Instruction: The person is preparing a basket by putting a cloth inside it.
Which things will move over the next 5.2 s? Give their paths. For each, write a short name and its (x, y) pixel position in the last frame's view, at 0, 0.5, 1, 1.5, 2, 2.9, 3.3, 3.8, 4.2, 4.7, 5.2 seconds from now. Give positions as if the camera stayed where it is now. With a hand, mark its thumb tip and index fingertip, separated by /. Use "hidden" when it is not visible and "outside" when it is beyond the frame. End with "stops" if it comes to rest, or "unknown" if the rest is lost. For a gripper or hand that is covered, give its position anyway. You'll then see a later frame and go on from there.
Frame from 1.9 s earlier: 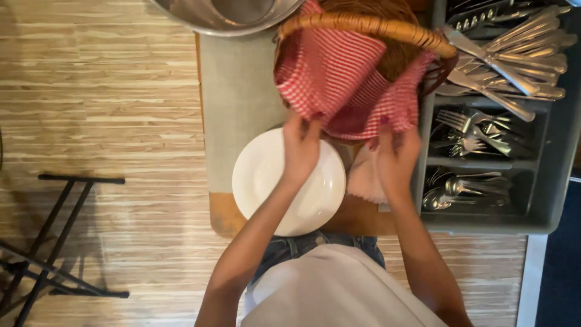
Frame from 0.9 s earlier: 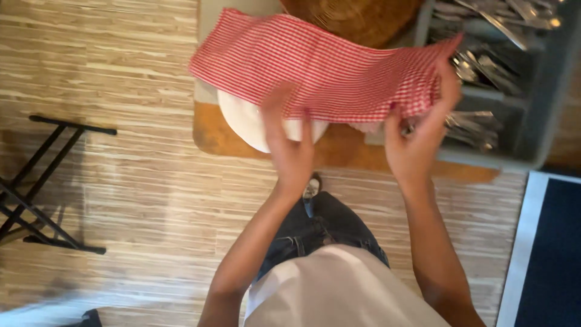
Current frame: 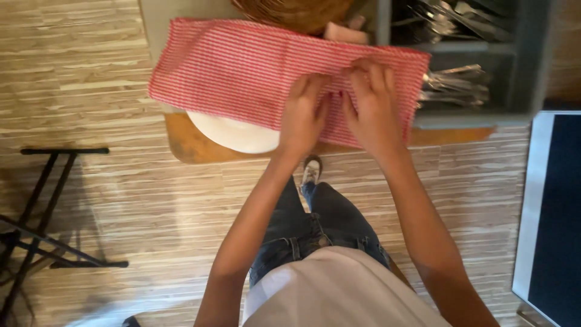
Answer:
red and white checkered cloth: (286, 80) (297, 84) (292, 73) (309, 60) (364, 125) (291, 130) (304, 150) (301, 131) (247, 122) (315, 151) (304, 127)
left hand: (325, 102)/(331, 78) (299, 59)/(305, 30) (288, 55)/(283, 46) (306, 111)/(298, 102) (295, 141)/(287, 137) (295, 140)/(294, 129) (313, 152)/(299, 126) (252, 107)/(234, 87) (315, 135)/(318, 106) (306, 121)/(302, 118) (296, 100)/(291, 112)
right hand: (349, 93)/(347, 70) (325, 59)/(327, 48) (338, 79)/(356, 71) (358, 121)/(354, 100) (407, 111)/(407, 103) (318, 170)/(306, 153) (335, 138)/(325, 112) (342, 115)/(334, 106) (330, 137)/(325, 128) (368, 111)/(360, 103) (362, 62)/(371, 57)

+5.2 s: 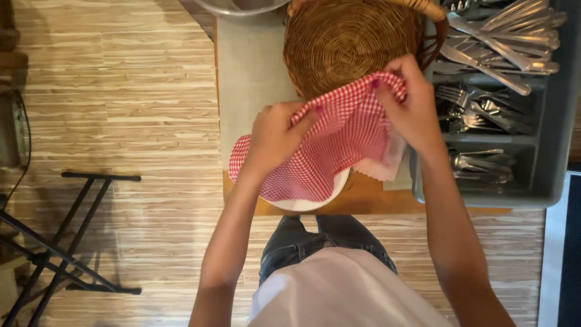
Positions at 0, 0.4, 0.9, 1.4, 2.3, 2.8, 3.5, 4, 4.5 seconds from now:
red and white checkered cloth: (322, 141) (323, 110) (315, 67) (335, 35) (337, 27) (342, 33) (342, 34) outside (341, 32)
left hand: (318, 116)/(311, 127) (312, 60)/(307, 67) (346, 26)/outside outside (336, 23)/outside outside outside outside (320, 37)/(322, 10)
right hand: (380, 86)/(388, 82) (358, 66)/(369, 43) (351, 23)/(351, 3) (366, 9)/outside (346, 12)/outside (343, 7)/outside (361, 19)/outside outside (348, 40)/(353, 19)

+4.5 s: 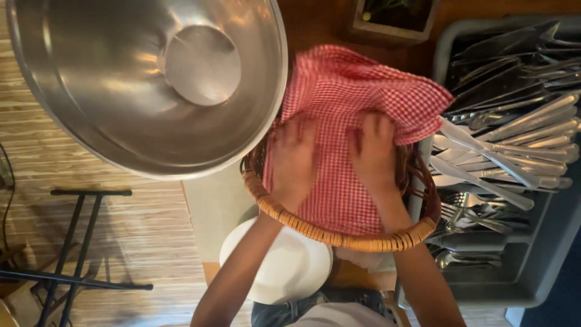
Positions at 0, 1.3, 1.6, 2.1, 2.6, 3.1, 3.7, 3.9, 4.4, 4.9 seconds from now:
red and white checkered cloth: (340, 136) (331, 139) (327, 141) (325, 149) (334, 171) (326, 206) (324, 193) (334, 162) (335, 158) (338, 162)
left hand: (315, 146)/(317, 117) (316, 171)/(318, 112) (304, 183)/(303, 169) (322, 202)/(321, 186) (320, 234)/(317, 213) (307, 255)/(309, 241) (308, 218)/(316, 205) (310, 191)/(315, 182) (314, 180)/(317, 167) (306, 203)/(311, 191)
right hand: (350, 134)/(357, 113) (340, 161)/(347, 130) (314, 187)/(319, 191) (331, 199)/(330, 177) (330, 236)/(327, 211) (355, 258)/(347, 247) (328, 227)/(328, 216) (330, 209)/(328, 195) (323, 190)/(322, 173) (325, 214)/(323, 201)

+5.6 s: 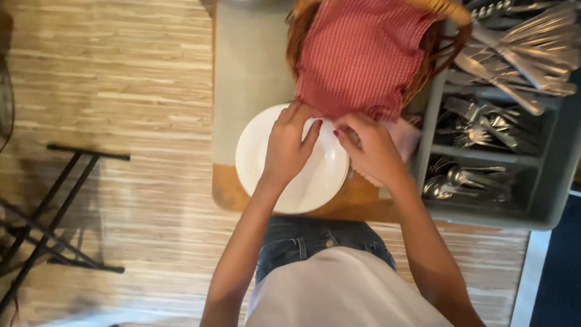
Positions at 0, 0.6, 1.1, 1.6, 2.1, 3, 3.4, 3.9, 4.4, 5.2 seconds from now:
stack of white plates: (292, 158) (290, 142) (288, 137) (289, 150) (325, 143) (361, 55) (359, 39) (360, 17) (361, 2) outside
left hand: (318, 125)/(320, 116) (266, 170)/(222, 156) (276, 159)/(213, 145) (276, 176)/(212, 154) (307, 175)/(234, 137) (362, 64)/(284, 2) (353, 38)/outside (360, 21)/outside (351, 19)/outside (355, 1)/outside
right hand: (339, 137)/(338, 126) (312, 162)/(331, 130) (290, 147)/(331, 109) (292, 166)/(335, 127) (329, 171)/(395, 128) (391, 51)/(429, 23) (399, 34)/(438, 4) (405, 1)/outside outside (383, 12)/outside

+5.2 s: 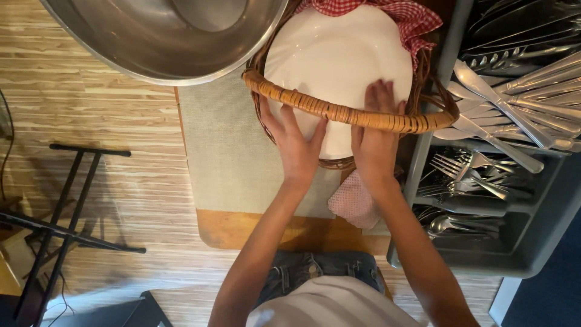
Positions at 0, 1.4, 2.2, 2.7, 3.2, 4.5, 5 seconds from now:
small pink cloth: (354, 201) (354, 201) (354, 201) (354, 201) (354, 201) (363, 220) (340, 216)
left hand: (325, 118)/(288, 94) (326, 151)/(323, 99) (326, 164)/(328, 146) (325, 166)/(326, 160) (324, 188)/(327, 181) (355, 247)/(362, 231) (303, 251)/(300, 236)
right hand: (357, 116)/(372, 87) (329, 139)/(332, 96) (334, 153)/(338, 144) (334, 165)/(336, 160) (335, 186)/(337, 180) (367, 257)/(391, 242) (351, 238)/(360, 227)

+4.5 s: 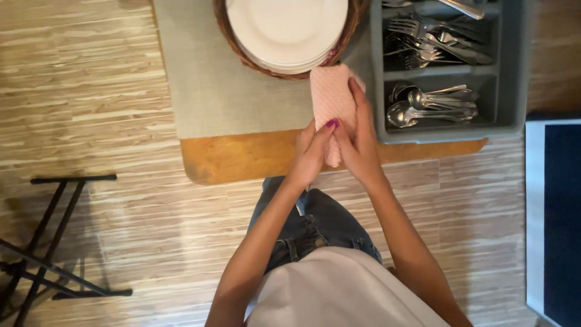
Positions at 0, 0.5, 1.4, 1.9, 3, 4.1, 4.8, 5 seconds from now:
small pink cloth: (333, 104) (305, 97) (267, 57) (296, 64) (352, 89) (371, 67) (365, 53) (348, 65)
left hand: (328, 123)/(335, 118) (278, 131)/(272, 110) (241, 45)/(240, 31) (268, 66)/(272, 53) (306, 84)/(305, 75) (333, 89)/(340, 62) (327, 77)/(331, 64) (325, 75)/(330, 62)
right hand: (338, 122)/(352, 83) (320, 107)/(323, 80) (273, 78)/(272, 50) (294, 83)/(289, 58) (357, 87)/(381, 86) (368, 65)/(376, 57) (362, 52)/(369, 39) (334, 77)/(348, 62)

